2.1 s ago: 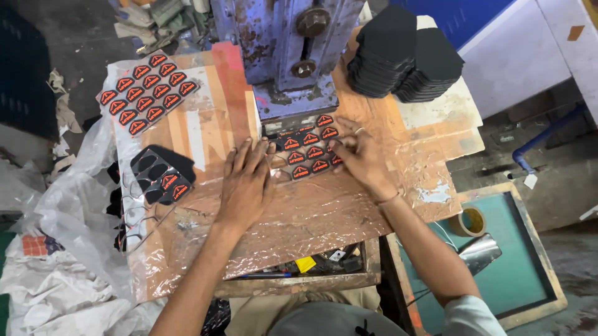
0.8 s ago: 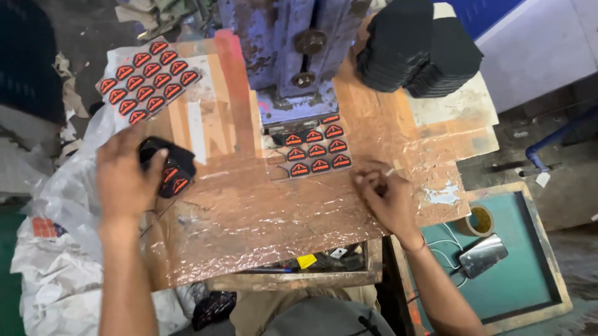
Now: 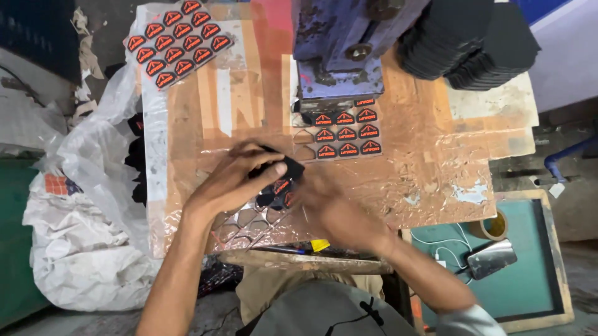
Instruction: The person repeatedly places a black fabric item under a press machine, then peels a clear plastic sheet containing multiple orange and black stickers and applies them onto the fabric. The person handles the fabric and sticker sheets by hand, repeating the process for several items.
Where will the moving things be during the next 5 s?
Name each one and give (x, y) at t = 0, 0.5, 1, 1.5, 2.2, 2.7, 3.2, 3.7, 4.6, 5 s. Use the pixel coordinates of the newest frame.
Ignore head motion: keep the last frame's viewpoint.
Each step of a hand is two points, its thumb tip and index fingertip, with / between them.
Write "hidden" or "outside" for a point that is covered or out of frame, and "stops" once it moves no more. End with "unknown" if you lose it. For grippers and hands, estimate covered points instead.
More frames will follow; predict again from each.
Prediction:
partly used orange sticker sheet: (337, 131) (337, 131) (337, 131) (337, 131) (281, 172) (214, 183) (201, 174) stops
nearly empty clear sticker sheet: (256, 207) (257, 206) (393, 192) (415, 174) (450, 165) (450, 165) (450, 165) (450, 165) (275, 127) (288, 81)
black fabric piece: (276, 177) (275, 172) (270, 166) hidden hidden hidden hidden hidden hidden hidden
black fabric piece: (322, 117) (322, 117) (322, 117) (322, 117) (252, 134) (188, 142) (184, 135) stops
black fabric piece: hidden hidden hidden hidden (490, 24) (334, 173) (326, 108) (327, 109) (324, 103) (326, 111)
left hand: (282, 176)/(280, 160) (271, 151)/(268, 174) (306, 204)/(303, 178) (254, 129)/(221, 91) (255, 164)/(254, 148) (191, 172)/(170, 145) (312, 142)/(306, 104) (311, 143)/(303, 111) (305, 154)/(303, 132) (317, 153)/(307, 114)
right hand: (302, 219)/(297, 207) (285, 185)/(287, 179) (402, 182)/(400, 185) (463, 157)/(468, 148) (466, 37)/(482, 23) (343, 238)/(354, 199) (333, 154)/(344, 110) (353, 159)/(365, 144) (300, 131)/(294, 121) (338, 107)/(342, 109)

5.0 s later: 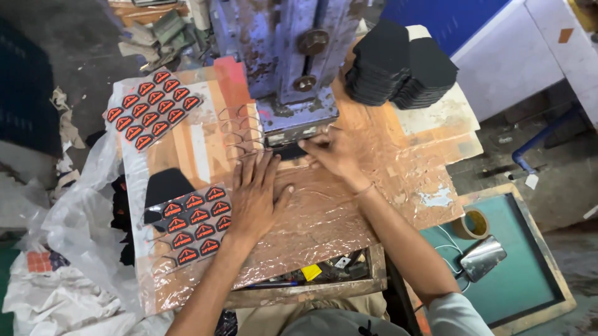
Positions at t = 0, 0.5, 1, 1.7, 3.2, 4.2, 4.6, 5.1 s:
partly used orange sticker sheet: (191, 227) (191, 227) (191, 227) (191, 227) (288, 217) (374, 170) (400, 178) (401, 175)
nearly empty clear sticker sheet: (254, 131) (251, 135) (246, 134) (246, 134) (246, 134) (246, 134) (247, 139) (219, 198)
black fabric piece: (169, 195) (169, 195) (169, 195) (169, 195) (255, 195) hidden hidden hidden
black fabric piece: (291, 149) (289, 152) (291, 150) (287, 149) (287, 147) (287, 147) (290, 150) (255, 189)
left hand: (291, 187)/(275, 155) (295, 186)/(274, 153) (295, 184)/(274, 150) (293, 183)/(271, 150) (270, 190)/(269, 186) (116, 231)/(70, 227) (283, 170)/(289, 151) (252, 231)/(258, 211)
right hand: (303, 143)/(307, 145) (299, 150)/(306, 149) (304, 175)/(305, 148) (301, 174)/(303, 144) (301, 198)/(310, 194) (401, 158)/(411, 140) (418, 157)/(427, 151) (390, 76)/(399, 54)

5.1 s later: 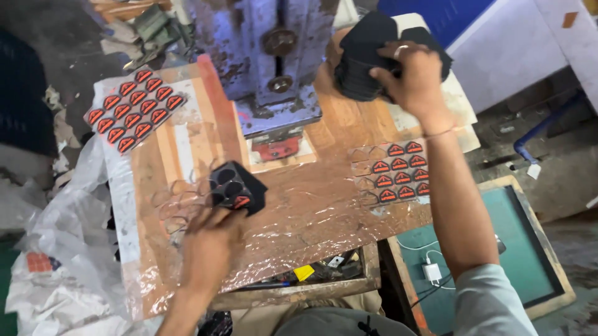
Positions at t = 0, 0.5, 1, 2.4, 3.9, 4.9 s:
partly used orange sticker sheet: (392, 174) (392, 174) (392, 174) (291, 143) (285, 148) (285, 148)
nearly empty clear sticker sheet: (201, 198) (142, 206) (142, 206) (142, 206) (159, 225) (318, 289)
black fabric piece: (238, 188) (166, 191) (166, 191) (166, 191) (171, 213) (239, 215)
black fabric piece: (419, 54) (290, 170) (275, 148) (279, 147) (271, 149) (271, 149)
left hand: (236, 230)/(242, 210) (233, 205)/(210, 173) (270, 178)/(258, 152) (267, 180)/(259, 154) (175, 195)/(162, 180) (257, 199)/(248, 190)
right hand: (375, 71)/(383, 49) (302, 234)/(304, 190) (296, 177)/(291, 144) (318, 142)/(318, 122) (338, 191)/(341, 171) (309, 317)/(310, 309)

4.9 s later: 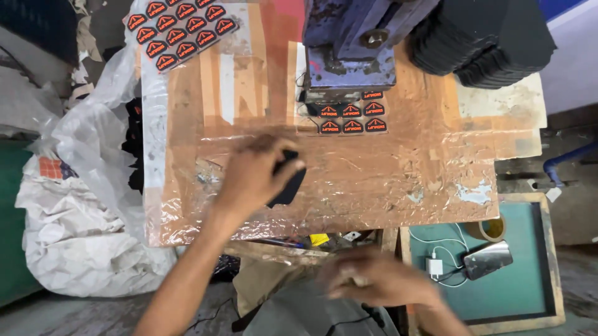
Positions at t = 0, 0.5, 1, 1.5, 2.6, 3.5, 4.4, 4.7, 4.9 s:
partly used orange sticker sheet: (343, 110) (343, 110) (343, 110) (343, 110) (212, 159) (203, 159) stops
full orange sticker sheet: (179, 28) (179, 28) (179, 20) (377, 189) (464, 172) (464, 172) (368, 126) stops
black fabric piece: (283, 177) (143, 144) hidden hidden hidden hidden hidden hidden hidden
black fabric piece: (325, 109) (325, 109) (325, 109) (325, 109) (199, 129) (193, 129) stops
black fabric piece: hidden hidden hidden hidden (368, 160) (352, 109) stops
left hand: (302, 163)/(292, 150) (161, 144)/(153, 123) (197, 48)/(195, 43) (328, 196)/(332, 166) (207, 143)/(155, 99) (323, 148)/(318, 110) (313, 143)/(313, 113) (328, 157)/(321, 118) (327, 157)/(323, 117)
right hand: (331, 298)/(333, 291) (346, 247)/(342, 227) (387, 184)/(390, 178) (408, 187)/(407, 167) (349, 226)/(363, 184) (348, 148)/(359, 120) (387, 125)/(396, 107) (389, 129)/(403, 110) (390, 127)/(403, 109)

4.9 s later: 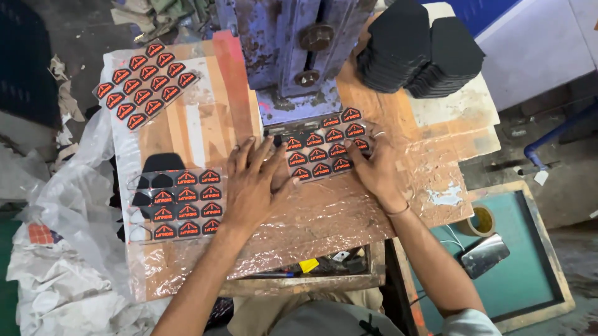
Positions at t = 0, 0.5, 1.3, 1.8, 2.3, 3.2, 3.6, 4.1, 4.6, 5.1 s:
partly used orange sticker sheet: (177, 204) (177, 204) (241, 242) (276, 218) (334, 198) (427, 167) (417, 182) stops
full orange sticker sheet: (323, 147) (323, 147) (331, 154) (331, 154) (331, 154) (326, 151) (309, 164) (242, 224) (188, 217) (188, 217)
black fabric piece: (163, 179) (163, 179) (204, 231) (275, 180) (265, 202) hidden hidden hidden hidden hidden
black fabric piece: (293, 139) (293, 139) (293, 148) (293, 148) (293, 148) (283, 129) (264, 130) (194, 192) (148, 191) (148, 191)
black fabric piece: hidden hidden hidden hidden hidden hidden (404, 33) (404, 27) (294, 157) (289, 143)
left hand: (294, 181)/(283, 145) (292, 178)/(281, 144) (219, 233)/(201, 217) (279, 163)/(272, 163) (259, 183)/(245, 159) (302, 129)/(272, 83) (282, 154)/(267, 125) (205, 206)/(206, 208) (223, 178)/(188, 146) (281, 174)/(272, 142)
right hand: (348, 143)/(355, 125) (346, 143)/(357, 124) (319, 225)/(317, 198) (301, 214)/(302, 210) unknown

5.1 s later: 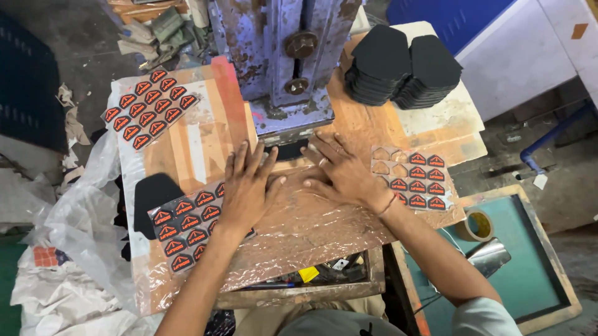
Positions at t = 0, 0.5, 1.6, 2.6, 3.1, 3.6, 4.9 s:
partly used orange sticker sheet: (409, 179) (409, 179) (300, 170) (296, 140) (304, 143) stops
full orange sticker sheet: (198, 224) (198, 224) (198, 224) (198, 224) (206, 226) (285, 254) (373, 185)
black fabric piece: (159, 203) (159, 203) (159, 203) (159, 203) (159, 201) (233, 237) hidden
left hand: (284, 180)/(274, 150) (283, 179)/(272, 151) (279, 186)/(272, 153) (281, 182)/(270, 153) (211, 198)/(172, 171) (241, 250)/(235, 238) (178, 187)/(151, 174)
right hand: (305, 184)/(305, 147) (303, 178)/(304, 140) (334, 175)/(328, 152) (330, 132)/(332, 115) (347, 167)/(348, 147) (306, 242)/(300, 203) (403, 164)/(412, 148)

